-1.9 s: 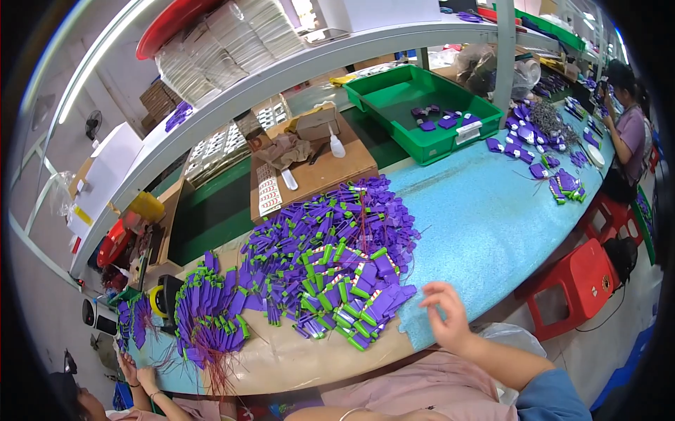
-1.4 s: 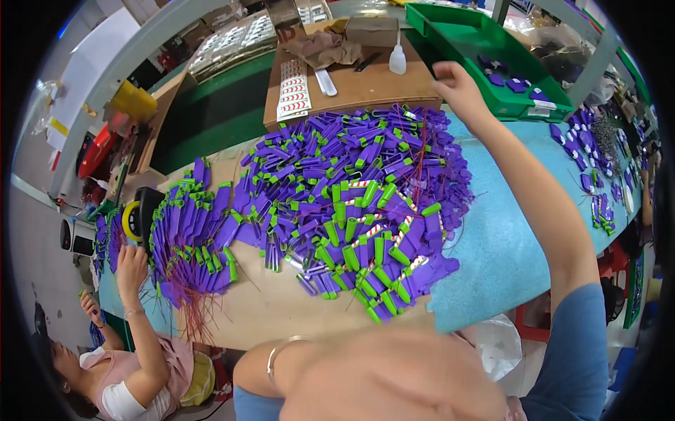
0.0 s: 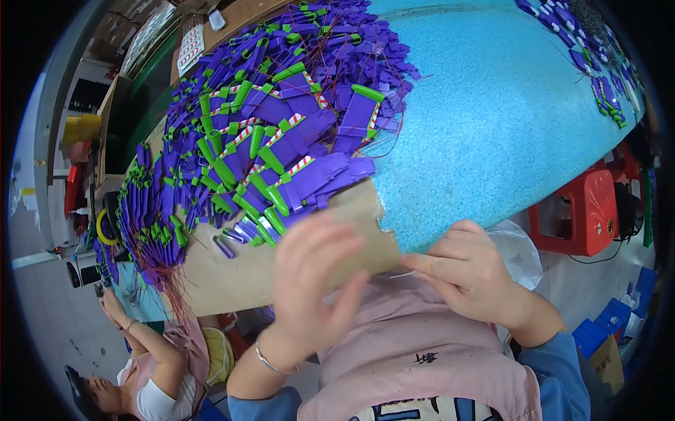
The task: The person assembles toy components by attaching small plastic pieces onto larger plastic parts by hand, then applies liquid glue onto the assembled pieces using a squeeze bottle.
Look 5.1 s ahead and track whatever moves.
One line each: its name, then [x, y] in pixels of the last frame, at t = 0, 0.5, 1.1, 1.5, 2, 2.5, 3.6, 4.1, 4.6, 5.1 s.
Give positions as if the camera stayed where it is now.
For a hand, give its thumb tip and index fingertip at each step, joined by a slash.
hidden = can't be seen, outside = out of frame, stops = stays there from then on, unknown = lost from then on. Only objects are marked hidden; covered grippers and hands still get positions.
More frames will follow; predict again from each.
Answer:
white glue squeeze bottle: hidden hidden hidden [494, 187] [515, 222] [500, 251] [493, 252] [511, 237] [510, 224] [495, 233]
purple toy wing with green tip: [316, 179] [316, 179] [316, 179] [324, 179] [370, 233] [376, 231] [381, 228] [404, 221] [417, 230] [417, 230]
purple toy wing with green tip: hidden hidden hidden hidden [339, 193] [339, 193] [339, 193] [339, 193] [340, 193] [371, 234]
left hand: [361, 274]/[360, 241] [370, 306]/[373, 307] [347, 291]/[353, 276] [318, 207]/[303, 175] [359, 261]/[358, 223] [370, 259]/[370, 221] [361, 257]/[375, 223] [391, 251]/[399, 217] [324, 216]/[324, 184] [368, 252]/[360, 214]
right hand: [420, 275]/[409, 262] [416, 295]/[395, 277] [439, 263]/[423, 251] [486, 196]/[485, 177] [500, 232]/[506, 197] [476, 247]/[490, 227] [466, 250]/[474, 230] [502, 234]/[505, 216] [501, 215]/[500, 203] [479, 228]/[481, 214]

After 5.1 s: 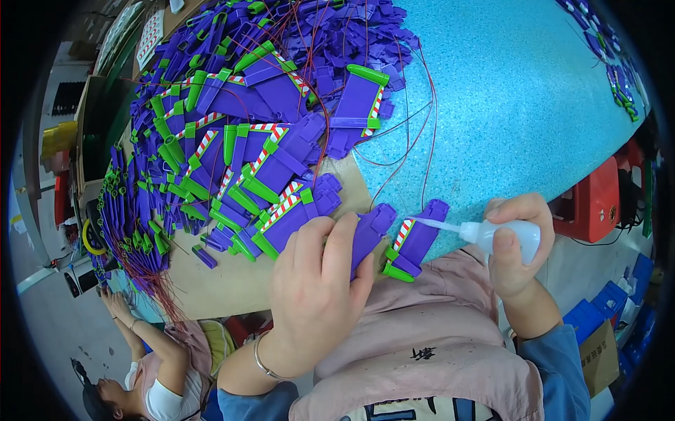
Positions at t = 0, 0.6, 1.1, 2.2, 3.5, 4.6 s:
white glue squeeze bottle: [506, 238] [504, 250] [516, 241] [504, 241] [475, 192] [508, 215]
purple toy wing with green tip: [364, 237] [370, 234] [383, 219] [390, 218] hidden hidden
purple toy wing with green tip: [298, 216] [298, 216] [298, 216] [351, 240] [387, 223] [396, 225]
left hand: [360, 256]/[350, 217] [357, 256]/[358, 220] [378, 242]/[370, 207] [343, 269]/[342, 225] [388, 253]/[374, 206] [303, 250]/[283, 217]
right hand: [490, 235]/[493, 216] [479, 252]/[493, 226] [499, 244]/[506, 218] [491, 238]/[493, 216] [455, 204]/[475, 163] [481, 227]/[496, 186]

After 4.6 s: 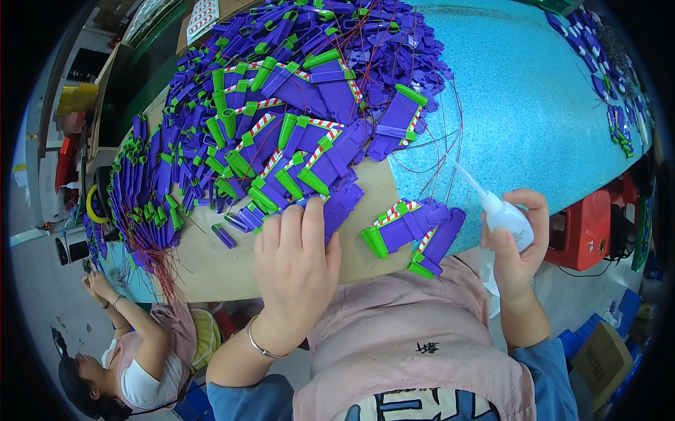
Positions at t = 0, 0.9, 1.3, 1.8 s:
white glue squeeze bottle: [508, 222] [490, 261] [498, 257] [507, 236]
purple toy wing with green tip: [331, 214] [373, 239] [379, 231] [382, 205]
left hand: [325, 240]/[316, 204] [359, 264]/[360, 220] [349, 259]/[370, 225] [370, 235]/[368, 192]
right hand: [486, 231]/[500, 198] [462, 265]/[477, 241] [474, 259]/[489, 235] [506, 230]/[502, 214]

